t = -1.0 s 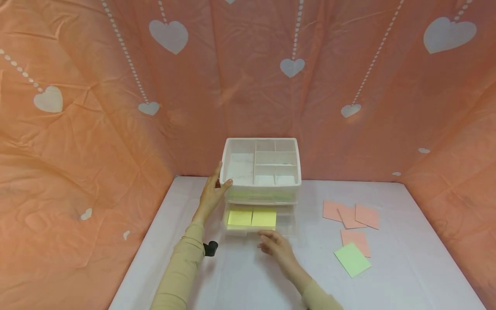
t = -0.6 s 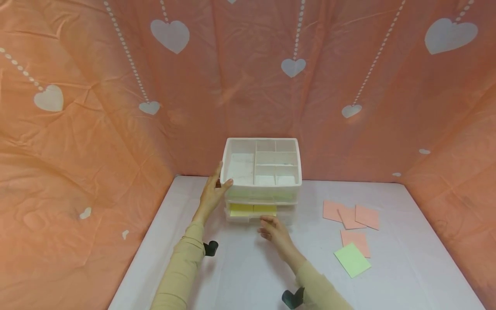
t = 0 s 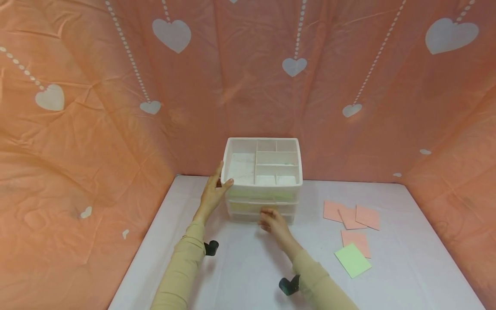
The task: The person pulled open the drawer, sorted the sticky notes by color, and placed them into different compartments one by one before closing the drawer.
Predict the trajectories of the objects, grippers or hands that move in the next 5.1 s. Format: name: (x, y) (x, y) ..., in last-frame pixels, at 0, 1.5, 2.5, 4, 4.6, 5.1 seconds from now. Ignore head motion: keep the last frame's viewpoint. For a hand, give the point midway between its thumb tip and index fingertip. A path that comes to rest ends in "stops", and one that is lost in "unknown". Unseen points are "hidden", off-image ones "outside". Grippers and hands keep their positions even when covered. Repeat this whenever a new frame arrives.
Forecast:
clear drawer with green notes: (262, 195) (262, 196) (261, 209) stops
right hand: (259, 213) (257, 204) (261, 221) (325, 235) (356, 252) (359, 260)

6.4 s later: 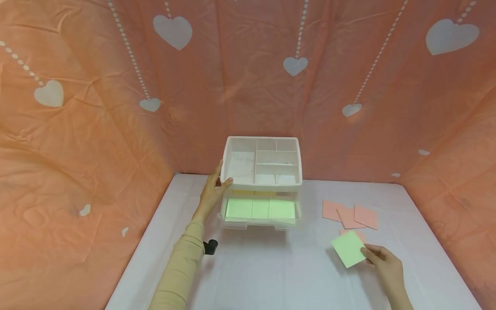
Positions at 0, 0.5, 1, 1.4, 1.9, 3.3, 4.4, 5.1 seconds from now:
clear drawer with green notes: (260, 211) (260, 211) (260, 211) (260, 211) (260, 211) (260, 211) (260, 210) (261, 199)
green sticky note pad: (350, 249) (342, 218) (303, 192) (274, 191) (258, 206) (256, 208) (256, 208) hidden
right hand: (360, 247) (353, 218) (317, 191) (287, 185) (265, 194) (264, 201) (260, 227) (260, 206)

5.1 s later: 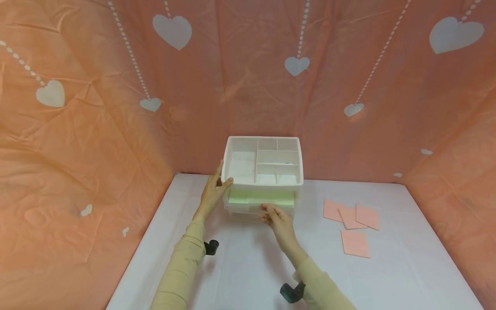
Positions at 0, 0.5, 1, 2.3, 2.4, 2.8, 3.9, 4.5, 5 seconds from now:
clear plastic drawer: (260, 217) (260, 217) (260, 217) (260, 217) (260, 217) (260, 217) (262, 217) (261, 225) (260, 232)
right hand: (261, 207) (260, 199) (259, 206) (261, 216) (261, 217) (260, 213) (265, 220) (264, 228) (264, 243)

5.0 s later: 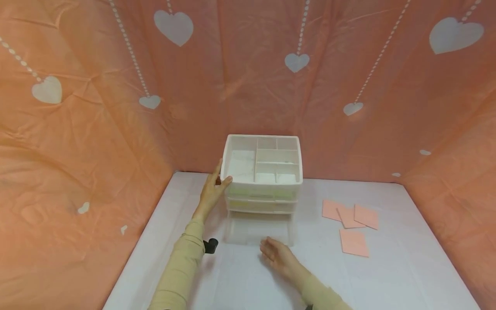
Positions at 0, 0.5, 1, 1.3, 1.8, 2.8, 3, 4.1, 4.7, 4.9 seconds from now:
pink sticky note pad: (354, 243) (354, 243) (354, 243) (354, 243) (354, 243) (354, 239) (353, 239) (350, 234) (310, 220) (293, 222)
right hand: (264, 240) (264, 248) (261, 250) (280, 236) (332, 225) (358, 243) (357, 245) (356, 239) (317, 224) (303, 223)

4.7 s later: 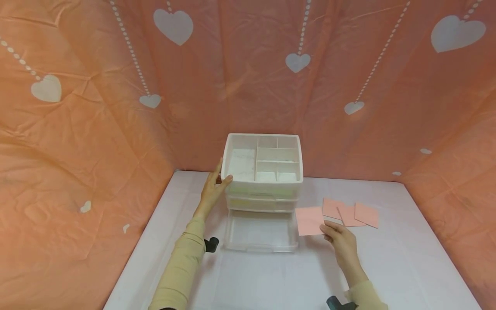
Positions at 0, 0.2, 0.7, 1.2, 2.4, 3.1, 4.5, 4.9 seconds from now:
pink sticky note pad: (310, 220) (293, 222) (260, 220) (248, 227) (241, 233) stops
right hand: (318, 224) (303, 223) (270, 225) (254, 231) (270, 218) (342, 206) (374, 228) (374, 227)

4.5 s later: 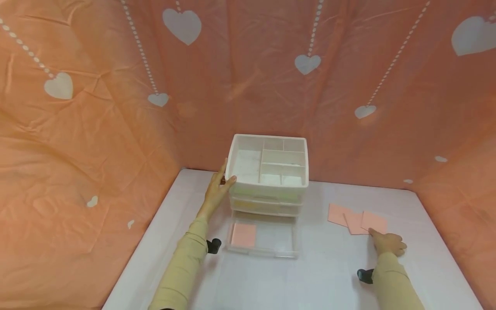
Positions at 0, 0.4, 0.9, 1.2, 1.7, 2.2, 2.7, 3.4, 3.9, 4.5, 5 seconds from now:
pink sticky note pad: (374, 223) (377, 228) (370, 224) (361, 222) (331, 221) (292, 225) (272, 230) (266, 236) stops
right hand: (382, 236) (382, 235) (378, 229) (369, 224) (340, 221) (301, 221) (278, 224) (274, 230) (272, 232) (284, 221) (339, 214)

